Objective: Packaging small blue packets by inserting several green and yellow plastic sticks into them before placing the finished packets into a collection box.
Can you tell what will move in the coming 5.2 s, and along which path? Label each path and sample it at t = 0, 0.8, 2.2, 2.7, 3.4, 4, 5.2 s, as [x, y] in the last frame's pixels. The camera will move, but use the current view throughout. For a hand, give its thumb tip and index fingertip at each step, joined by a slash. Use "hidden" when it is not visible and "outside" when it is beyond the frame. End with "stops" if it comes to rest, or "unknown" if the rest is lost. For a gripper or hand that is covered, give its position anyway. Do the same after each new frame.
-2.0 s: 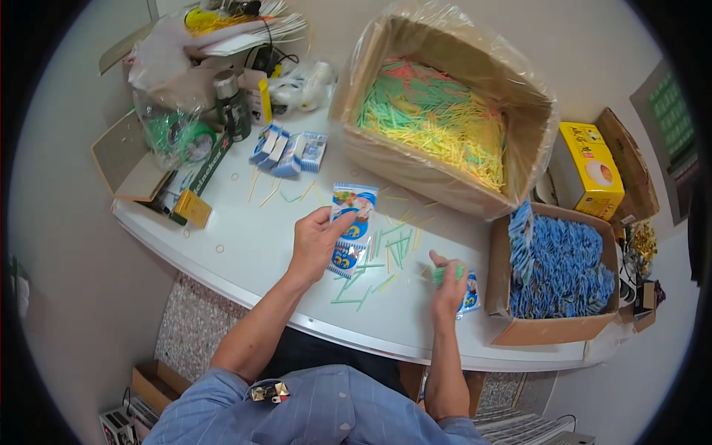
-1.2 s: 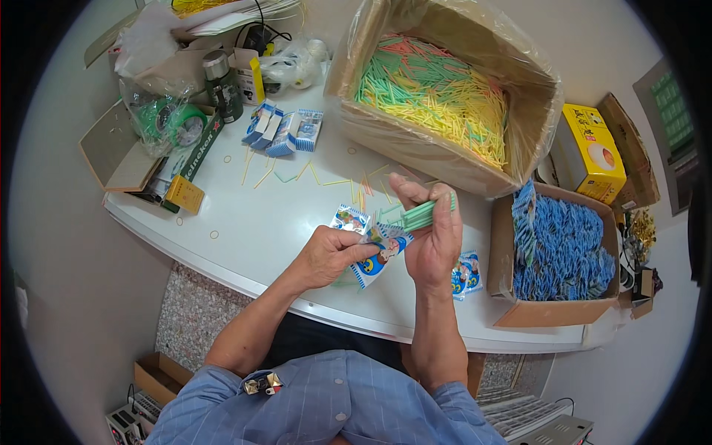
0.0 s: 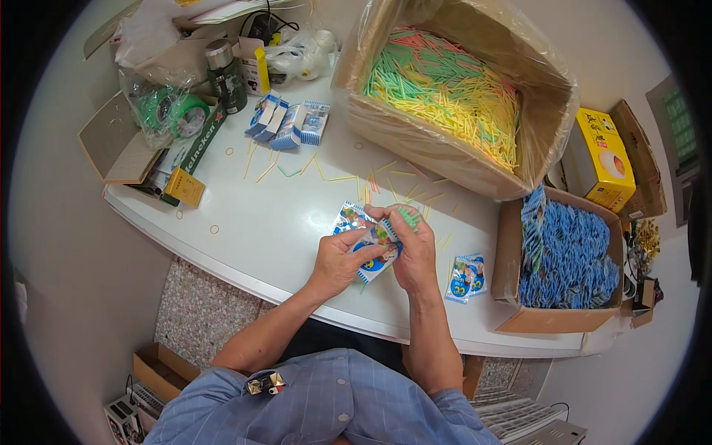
blue printed packet: [377, 251] [366, 233] [461, 279] stops
blue printed packet: [350, 221] [350, 221] [350, 221] [350, 221] [350, 221] [356, 228] [371, 259]
bunch of green sticks: [400, 220] [375, 208] hidden hidden hidden hidden hidden
bunch of green sticks: hidden hidden hidden hidden [375, 273] [438, 252] [438, 221]
left hand: [382, 248]/[386, 239] [367, 225]/[367, 214] [345, 230]/[340, 229] [338, 222]/[330, 219] [390, 246]/[400, 247] [351, 223]/[333, 218] [370, 245]/[374, 248]
right hand: [405, 209]/[386, 213] [409, 210]/[412, 202] [404, 54]/[404, 52] [411, 46]/[413, 43] [379, 256]/[363, 265] [433, 251]/[429, 241] [449, 213]/[434, 209]

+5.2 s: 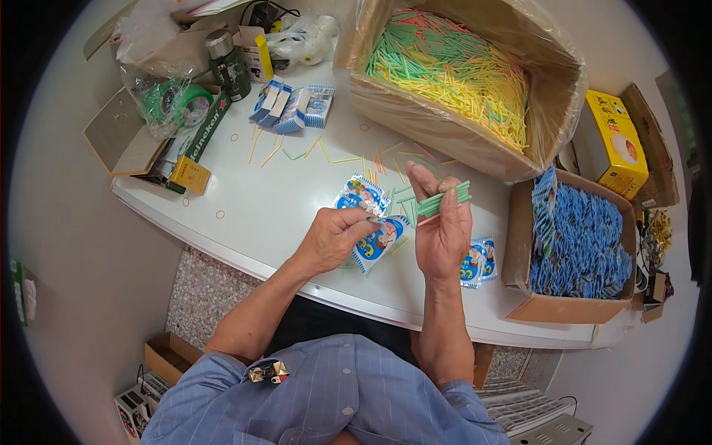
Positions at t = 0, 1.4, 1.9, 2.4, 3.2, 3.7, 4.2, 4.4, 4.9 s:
blue printed packet: [376, 241] [387, 268] [378, 265] [383, 256] [459, 264] stops
blue printed packet: [359, 199] [359, 199] [359, 199] [359, 199] [359, 199] [343, 194] [340, 187] [334, 176] [384, 159]
bunch of green sticks: [443, 200] [441, 219] [417, 232] hidden hidden hidden hidden hidden hidden
bunch of green sticks: hidden hidden hidden hidden hidden hidden hidden [429, 21] [373, 223]
left hand: [374, 227]/[379, 230] [383, 261]/[377, 270] [383, 257]/[382, 262] [379, 251]/[382, 238] [353, 207]/[337, 203] [338, 201]/[337, 199] [337, 199]/[336, 198] [332, 192]/[331, 192] [381, 151]/[387, 161]
right hand: [454, 192]/[438, 188] [453, 213]/[439, 207] [421, 226]/[407, 222] [415, 216]/[379, 211] [469, 243]/[481, 238] [409, 32]/[413, 32] [404, 38]/[403, 35] [428, 23]/[427, 23] [380, 204]/[364, 212]

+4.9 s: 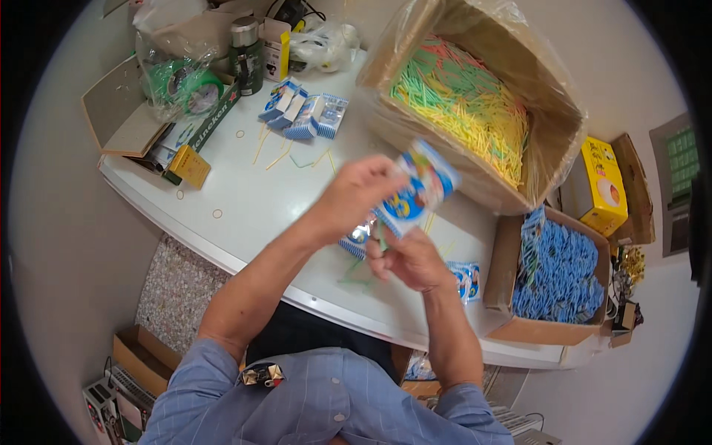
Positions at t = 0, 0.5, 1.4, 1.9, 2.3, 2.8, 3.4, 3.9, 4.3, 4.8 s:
blue printed packet: [414, 189] [362, 194] [390, 278] [384, 279] [382, 279] [384, 266] [370, 242] [447, 285] stops
bunch of green sticks: [382, 244] [419, 267] [449, 247] [433, 255] [417, 248] [396, 248] hidden hidden hidden hidden
left hand: [402, 178]/[404, 187] [347, 189]/[354, 186] [394, 271]/[379, 281] [392, 274]/[383, 277] [387, 270]/[383, 273] [384, 262]/[388, 251] [365, 235]/[365, 220] [351, 224]/[327, 213] [356, 226]/[345, 224] [348, 222]/[339, 219]
right hand: [392, 226]/[373, 232] [413, 264]/[410, 251] [460, 243]/[452, 233] [440, 251]/[431, 240] [417, 244]/[407, 239] [422, 231]/[384, 234] [402, 241]/[417, 223] [453, 282]/[455, 283] [459, 283]/[463, 283] [427, 64]/[427, 61]

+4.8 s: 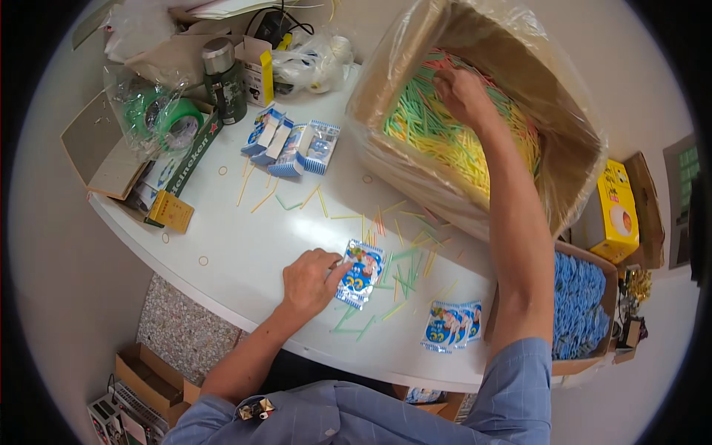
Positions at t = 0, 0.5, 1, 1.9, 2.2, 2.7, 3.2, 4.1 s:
blue printed packet: [359, 270] [359, 270] [359, 270] [359, 270] [367, 263] [351, 254] [386, 319] [384, 326]
bunch of green sticks: hidden hidden [462, 68] [444, 295] [453, 297] [445, 288] [464, 292] [430, 310]
left hand: [347, 265]/[338, 261] [348, 268]/[339, 263] [346, 263]/[342, 258] [361, 266]/[334, 250] [363, 267]/[341, 262] [345, 248]/[340, 249] [376, 306]/[374, 306] [382, 313]/[379, 317]
right hand: [439, 81]/[439, 77] [415, 83]/[414, 81] [457, 76]/[462, 79] [439, 290]/[429, 286] [454, 290]/[447, 285] [452, 279]/[440, 273] [479, 284]/[464, 280] [426, 307]/[416, 297]

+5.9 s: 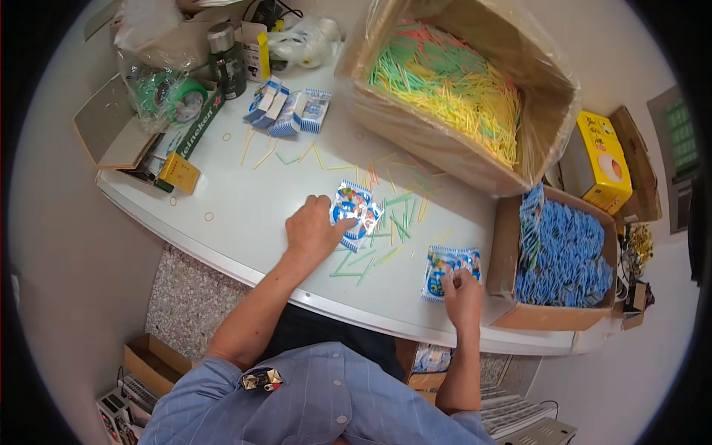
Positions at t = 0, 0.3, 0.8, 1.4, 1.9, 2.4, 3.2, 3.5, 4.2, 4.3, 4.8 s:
blue printed packet: [350, 207] [348, 210] [347, 211] [345, 207] [340, 202] [340, 202] [332, 199] [323, 191] [337, 232] [346, 239] [369, 272]
bunch of green and yellow sticks: hidden hidden hidden [465, 27] [372, 282] [413, 266] [417, 259] [421, 260] [422, 260] [424, 261] [440, 272]
left hand: [350, 223]/[327, 210] [339, 218]/[328, 216] [332, 219]/[334, 209] [331, 212]/[325, 197] [401, 252]/[407, 246] [347, 204]/[322, 199] [330, 188]/[324, 182] [319, 184]/[317, 182] [339, 224]/[342, 214] [346, 228]/[350, 224] [360, 267]/[366, 261]
right hand: [445, 277]/[452, 278] [476, 187]/[481, 186] [403, 39]/[407, 33] [456, 28]/[452, 38] [375, 259]/[358, 263] [405, 266]/[400, 257] [410, 259]/[405, 254] [417, 258]/[409, 253] [424, 253]/[417, 251] [426, 253]/[419, 249] [459, 265]/[446, 251]

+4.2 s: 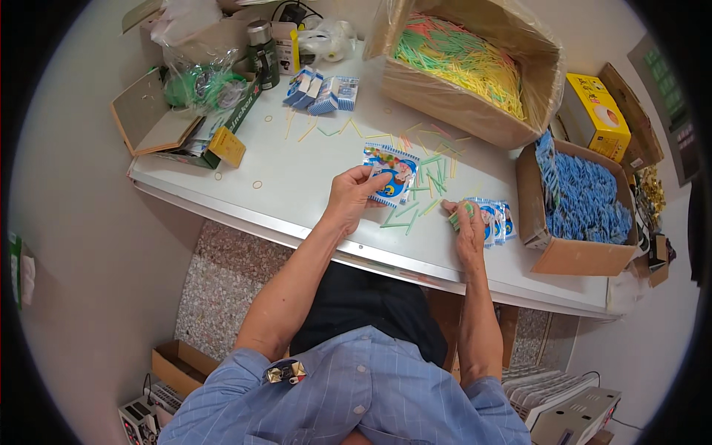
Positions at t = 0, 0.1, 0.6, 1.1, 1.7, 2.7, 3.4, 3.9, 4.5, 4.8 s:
blue printed packet: [388, 179] [398, 183] [422, 208] [427, 214] [424, 206] [472, 225] stops
blue printed packet: [370, 157] [370, 157] [370, 157] [370, 157] [370, 157] [370, 157] [372, 161] [348, 92] [402, 141] [404, 155]
bunch of green and yellow sticks: [461, 214] [463, 215] [485, 186] [459, 185] hidden hidden hidden hidden hidden hidden
bunch of green sticks: hidden hidden hidden hidden hidden hidden hidden [458, 44] [450, 212] [466, 212]
left hand: [387, 177]/[387, 172] [395, 179]/[396, 178] [412, 207]/[416, 205] [422, 209]/[423, 205] [421, 200]/[421, 197] [377, 181]/[364, 170] [371, 180]/[366, 182] [342, 101]/[348, 97] [395, 146]/[396, 150] [392, 161]/[392, 165]
right hand: [462, 206]/[455, 207] [464, 205]/[456, 205] [499, 177]/[486, 167] [472, 180]/[459, 176] [435, 204]/[437, 188] [492, 149]/[498, 150] [412, 39]/[412, 38] [457, 48]/[457, 69] [442, 212]/[436, 202] [456, 207]/[450, 202]

